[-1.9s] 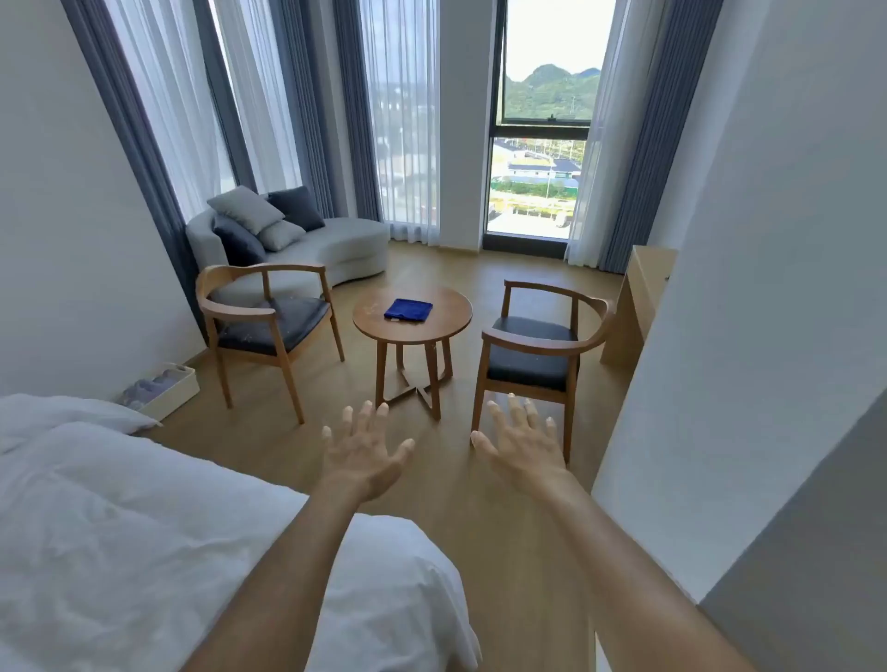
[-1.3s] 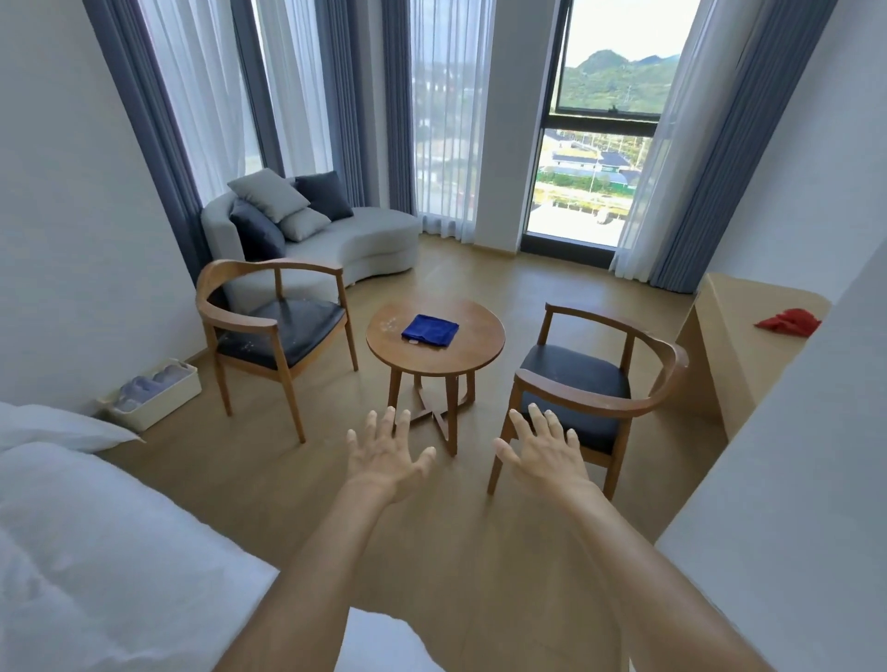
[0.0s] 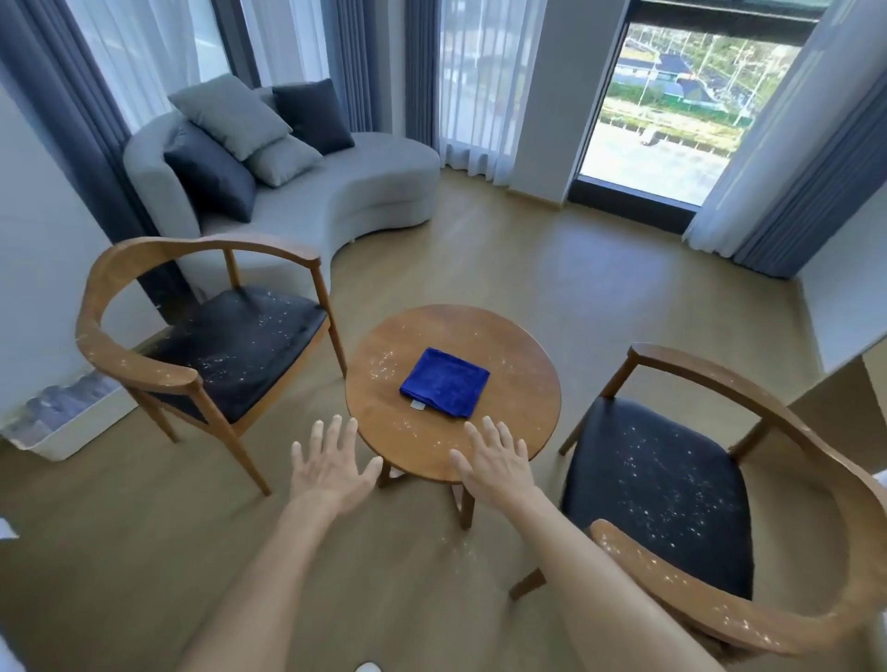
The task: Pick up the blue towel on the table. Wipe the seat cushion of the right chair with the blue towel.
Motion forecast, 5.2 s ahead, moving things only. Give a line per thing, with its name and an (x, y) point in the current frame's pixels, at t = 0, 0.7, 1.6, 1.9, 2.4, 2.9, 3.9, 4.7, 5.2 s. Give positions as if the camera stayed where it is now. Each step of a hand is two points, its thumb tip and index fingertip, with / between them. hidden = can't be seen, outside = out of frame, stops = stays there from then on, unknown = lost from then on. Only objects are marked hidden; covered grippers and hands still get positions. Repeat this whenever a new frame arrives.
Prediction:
blue towel: (445, 382) (445, 382) (443, 382) (441, 372) (431, 381) (432, 388) (661, 417) (642, 413) (627, 428)
left hand: (377, 450)/(349, 411) (424, 350)/(416, 331) (419, 366)/(429, 353) (421, 353)/(428, 346) (409, 378)/(409, 382) (414, 374)/(424, 361) (657, 403)/(650, 400) (613, 396)/(614, 399) (594, 412)/(589, 407)
right hand: (453, 447)/(468, 418) (462, 363)/(478, 356) (473, 383)/(477, 368) (476, 373)/(475, 368) (446, 391)/(448, 391) (436, 399)/(438, 388) (632, 429)/(676, 405) (630, 420)/(649, 407) (604, 423)/(615, 411)

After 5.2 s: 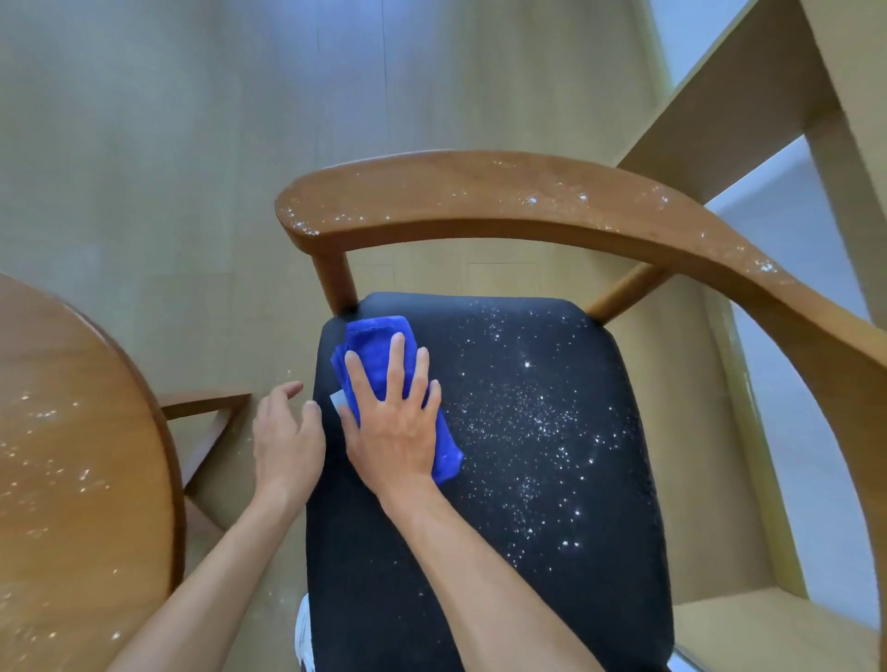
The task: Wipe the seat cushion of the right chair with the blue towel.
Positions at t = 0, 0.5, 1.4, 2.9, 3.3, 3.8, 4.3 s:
blue towel: (392, 395) (441, 386) (447, 359) (407, 379) (601, 433) (573, 451) (591, 392)
left hand: (306, 401)/(298, 380) (363, 393)/(349, 354) (365, 402)/(347, 355) (340, 417)/(333, 362) (397, 433)/(388, 369) (386, 429)/(386, 368) (388, 431)/(386, 370)
right hand: (344, 404)/(359, 356) (453, 385)/(417, 368) (428, 365)/(426, 328) (398, 391)/(379, 358) (600, 445)/(581, 406) (554, 450)/(563, 413) (599, 410)/(583, 370)

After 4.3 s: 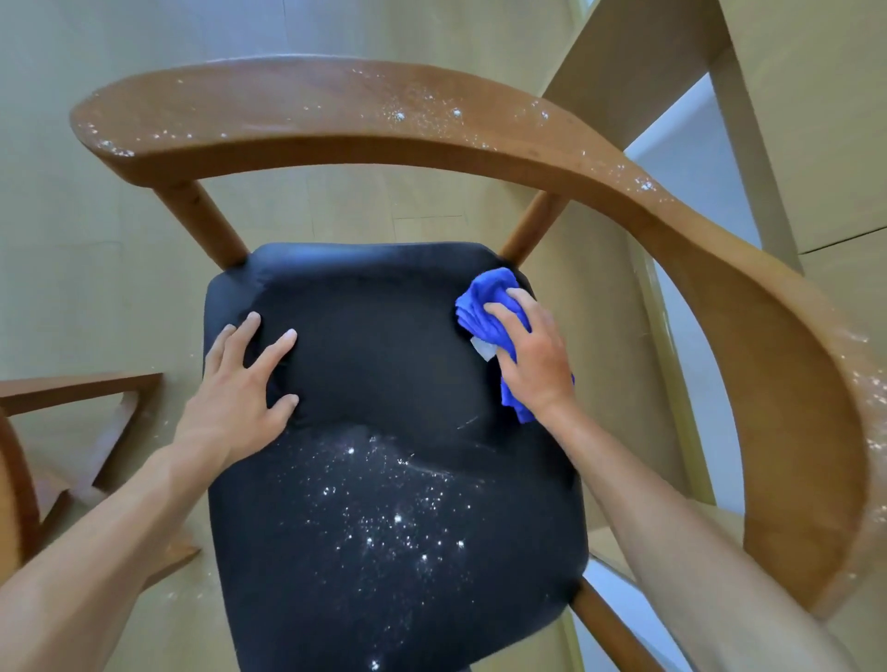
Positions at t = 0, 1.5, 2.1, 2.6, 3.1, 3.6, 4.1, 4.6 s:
blue towel: (503, 333) (525, 523) (427, 337) (490, 660) (503, 328) (543, 465) (469, 416) (435, 409)
left hand: (293, 390)/(285, 326) (290, 393)/(285, 327) (290, 390)/(287, 326) (290, 390)/(286, 326) (291, 391)/(287, 327) (288, 391)/(285, 327) (293, 382)/(285, 317) (488, 413)/(450, 372)
right hand: (512, 350)/(495, 311) (556, 536)/(498, 553) (432, 347)/(410, 315) (478, 630)/(492, 643) (519, 339)/(494, 308) (576, 490)/(527, 484) (470, 417)/(460, 368) (510, 390)/(505, 360)

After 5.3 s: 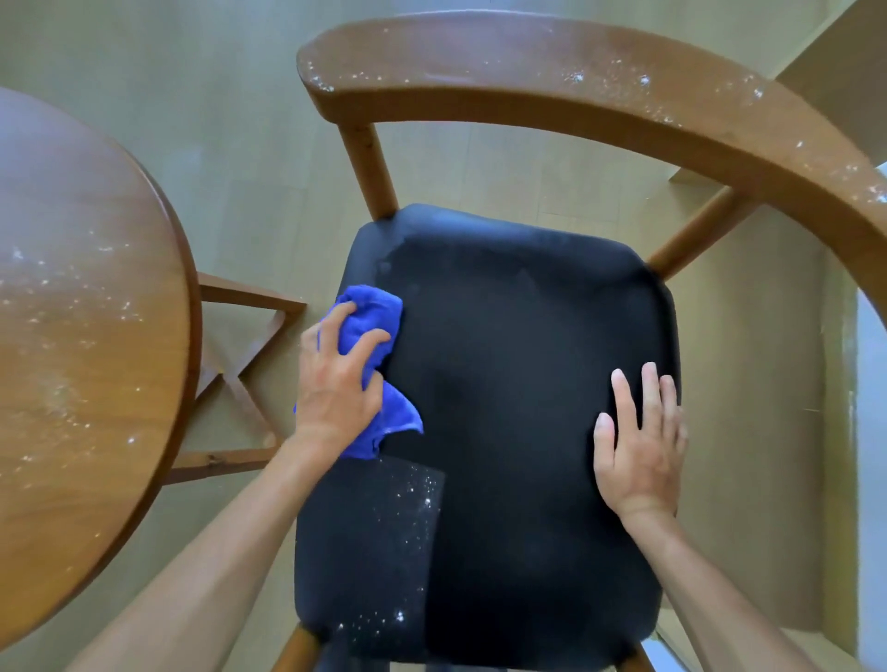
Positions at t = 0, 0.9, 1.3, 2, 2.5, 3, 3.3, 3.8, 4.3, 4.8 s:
blue towel: (364, 371) (402, 285) (332, 422) (415, 282) (373, 519) (465, 308) (380, 567) (385, 421) (387, 591) (380, 593)
left hand: (360, 366)/(379, 335) (408, 275)/(422, 257) (333, 413)/(338, 379) (436, 285)/(442, 260) (382, 525)/(408, 515) (474, 314)/(491, 297) (389, 580)/(418, 575) (390, 417)/(410, 400) (393, 618)/(405, 637) (320, 473)/(353, 440)
right hand: (611, 415)/(625, 377) (518, 403)/(527, 361) (516, 403)/(525, 360) (515, 404)/(525, 359) (517, 403)/(526, 359) (518, 401)/(525, 359) (517, 403)/(524, 361) (516, 404)/(524, 363) (512, 405)/(524, 363) (437, 647)/(387, 593)

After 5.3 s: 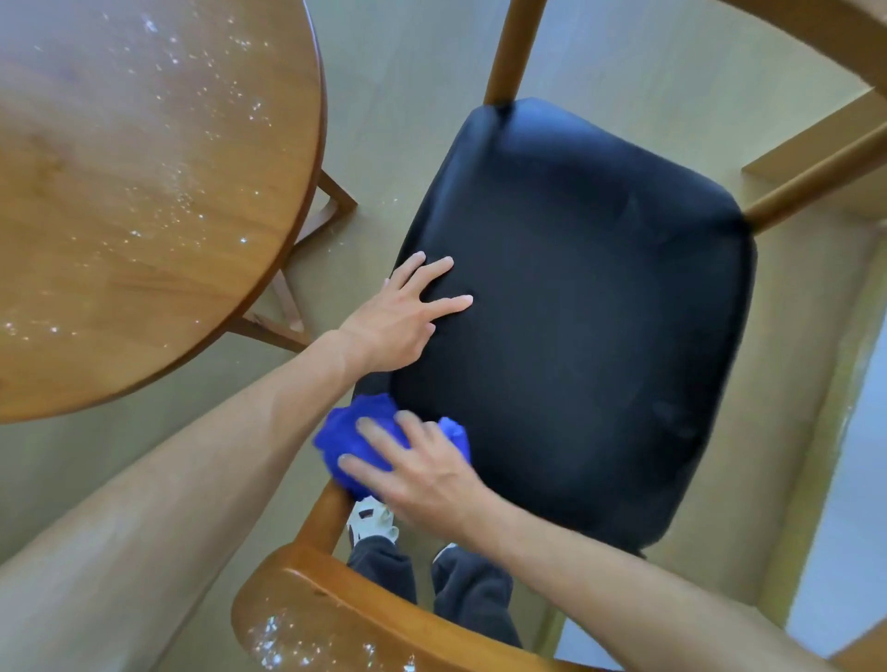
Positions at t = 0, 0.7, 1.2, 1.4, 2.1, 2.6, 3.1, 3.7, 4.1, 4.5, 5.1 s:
blue towel: (385, 443) (625, 288) (489, 411) (682, 212) (631, 295) (504, 499) (684, 272) (664, 490) (719, 306) (725, 360) (650, 214)
left hand: (426, 318)/(466, 292) (430, 316)/(468, 287) (430, 324)/(462, 297) (469, 337)/(481, 279) (480, 333)/(485, 248) (481, 333)/(484, 249) (478, 334)/(482, 251) (490, 334)/(502, 249) (486, 337)/(553, 245) stops
right hand: (395, 464)/(366, 456) (632, 305)/(635, 259) (529, 406)/(492, 407) (699, 230)/(697, 180) (676, 301)/(646, 285) (541, 504)/(505, 512) (704, 304)/(702, 255) (649, 492)/(695, 497) (723, 301)/(768, 290) (730, 364)/(766, 356) (623, 233)/(650, 192)

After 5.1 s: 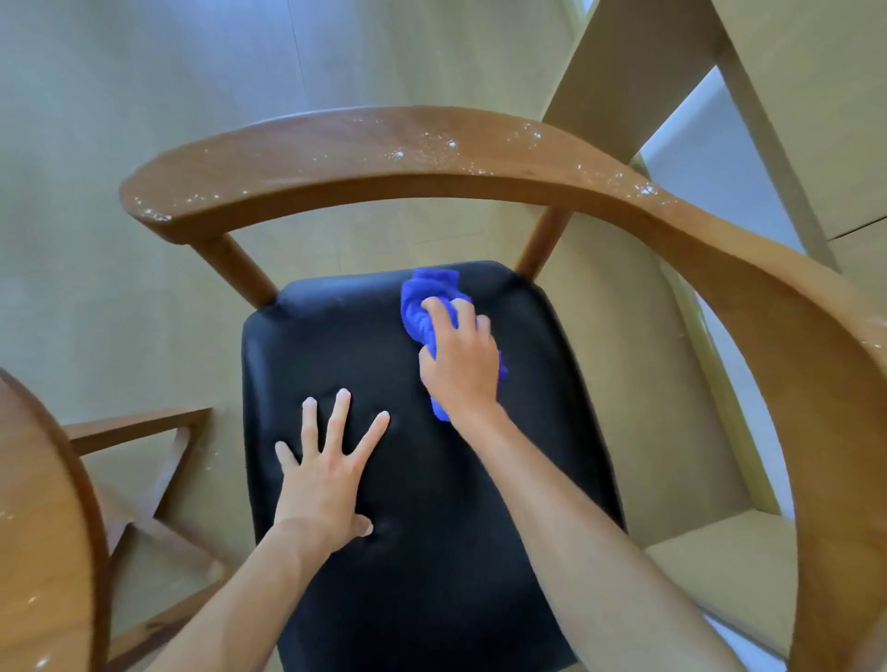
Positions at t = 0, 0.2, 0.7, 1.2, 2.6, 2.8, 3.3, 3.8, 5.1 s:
blue towel: (443, 330) (444, 325) (306, 317) (547, 352) (359, 568) (349, 343) outside outside (364, 555)
left hand: (373, 520)/(381, 407) (372, 517)/(379, 406) (369, 513)/(375, 410) (366, 518)/(377, 410) (272, 490)/(302, 414) (245, 463)/(253, 389) (277, 447)/(300, 401) (296, 440)/(304, 400) (354, 524)/(271, 487)
right hand: (433, 357)/(432, 313) (467, 344)/(450, 304) (299, 357)/(282, 316) (553, 362)/(559, 325) (393, 544)/(362, 568) (378, 351)/(348, 316) (330, 655)/outside outside (471, 432)/(482, 390)

